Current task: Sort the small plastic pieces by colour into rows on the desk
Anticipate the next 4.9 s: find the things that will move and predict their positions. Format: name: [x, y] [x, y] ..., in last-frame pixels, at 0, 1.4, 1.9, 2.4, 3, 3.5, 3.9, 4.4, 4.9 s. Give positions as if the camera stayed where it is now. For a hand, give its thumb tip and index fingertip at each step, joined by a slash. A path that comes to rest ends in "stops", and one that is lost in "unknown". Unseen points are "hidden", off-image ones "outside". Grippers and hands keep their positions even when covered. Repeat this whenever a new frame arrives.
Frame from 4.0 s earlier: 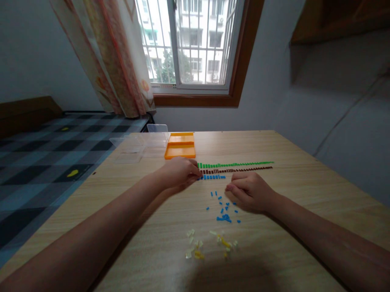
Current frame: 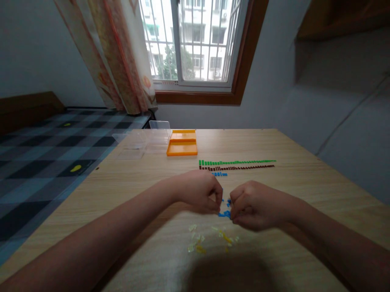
small blue plastic piece: [219, 211] [212, 191] stops
small blue plastic piece: [230, 215] [228, 191] [225, 191] [227, 193] [229, 192] [229, 190] [228, 191] [228, 191] [231, 185]
left hand: [216, 209]/[217, 209] [197, 188]/[199, 193] [205, 189]/[207, 191] [205, 187]/[207, 191] [205, 182]/[205, 184] [212, 170]/[201, 180] [204, 178]/[191, 193] [197, 173]/[187, 188] [195, 176]/[186, 191]
right hand: [239, 218]/[235, 227] [231, 191]/[230, 194] [226, 191]/[224, 193] [229, 193]/[229, 195] [237, 188]/[234, 193] [234, 190]/[230, 194] [232, 185]/[231, 188] [234, 185]/[231, 191] [236, 185]/[236, 192]

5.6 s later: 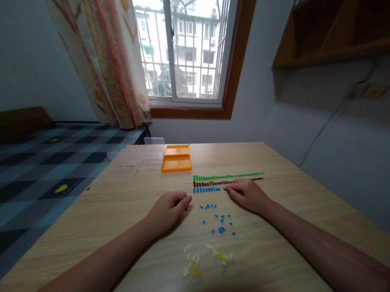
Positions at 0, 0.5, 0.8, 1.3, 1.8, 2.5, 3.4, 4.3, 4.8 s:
small blue plastic piece: [216, 206] [216, 206] [216, 206] [216, 206] [216, 205] [225, 190] [222, 189] stops
right hand: [229, 190]/[231, 198] [227, 190]/[224, 196] [227, 191]/[223, 194] [227, 191]/[225, 197] [222, 206]/[214, 208] [229, 192]/[226, 193] [228, 189]/[224, 191] stops

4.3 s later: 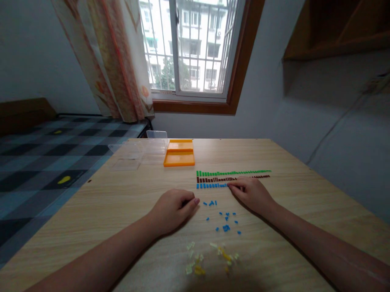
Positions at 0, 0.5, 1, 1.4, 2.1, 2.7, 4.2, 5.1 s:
small blue plastic piece: [216, 203] [216, 203] [216, 203] [216, 202] [215, 204] [215, 204] [237, 190] [229, 185]
left hand: [198, 200]/[185, 212] [197, 201]/[184, 213] [198, 200]/[185, 213] [199, 203]/[205, 205] [197, 207]/[200, 209] [197, 206]/[202, 204] [194, 205]/[197, 207] [193, 206]/[198, 205]
right hand: [232, 186]/[226, 187] [231, 186]/[226, 187] [231, 186]/[227, 188] [222, 206]/[215, 207] [222, 208]/[215, 208] [224, 206]/[218, 208] [242, 192]/[240, 196] [234, 186]/[229, 186]

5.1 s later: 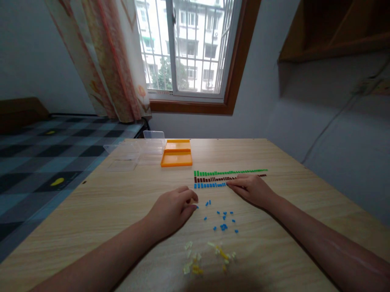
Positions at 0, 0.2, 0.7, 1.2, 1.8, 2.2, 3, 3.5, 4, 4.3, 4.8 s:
small blue plastic piece: [210, 202] [210, 202] [210, 202] [213, 202] [232, 186] [229, 184] stops
small blue plastic piece: [207, 204] [207, 204] [207, 204] [207, 204] [207, 204] [207, 204] [207, 204] [207, 204] [208, 203] [209, 202] [231, 195]
right hand: [231, 186]/[226, 186] [231, 186]/[226, 187] [227, 190]/[221, 189] [220, 206]/[215, 208] [236, 188]/[232, 191] [233, 185]/[230, 187] [233, 186]/[228, 187] [233, 186]/[227, 187] [217, 208]/[207, 205] [216, 205]/[210, 206] [234, 197]/[234, 202]

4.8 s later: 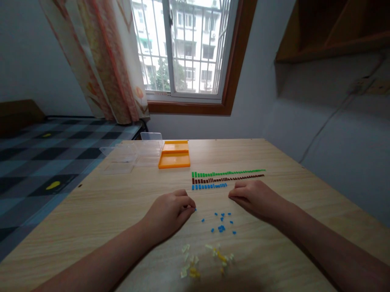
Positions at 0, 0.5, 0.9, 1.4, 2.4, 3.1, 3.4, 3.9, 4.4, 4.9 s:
small blue plastic piece: [229, 196] [238, 192] [237, 191] [230, 185] stops
small blue plastic piece: [196, 209] [196, 209] [196, 209] [196, 209] [196, 209] [197, 211] [205, 208] [233, 186] stops
left hand: [190, 208]/[194, 213] [191, 208]/[193, 213] [190, 208]/[193, 213] [191, 209]/[193, 214] [189, 209]/[193, 210] [187, 203]/[180, 207] [186, 199]/[178, 203] stops
right hand: [232, 198]/[232, 203] [245, 192]/[243, 197] [241, 191]/[237, 195] [234, 188]/[229, 189] [233, 186]/[228, 187] [208, 225]/[197, 215] [213, 214]/[207, 212] [236, 185]/[234, 189] [235, 183]/[234, 188] [235, 184]/[231, 187]

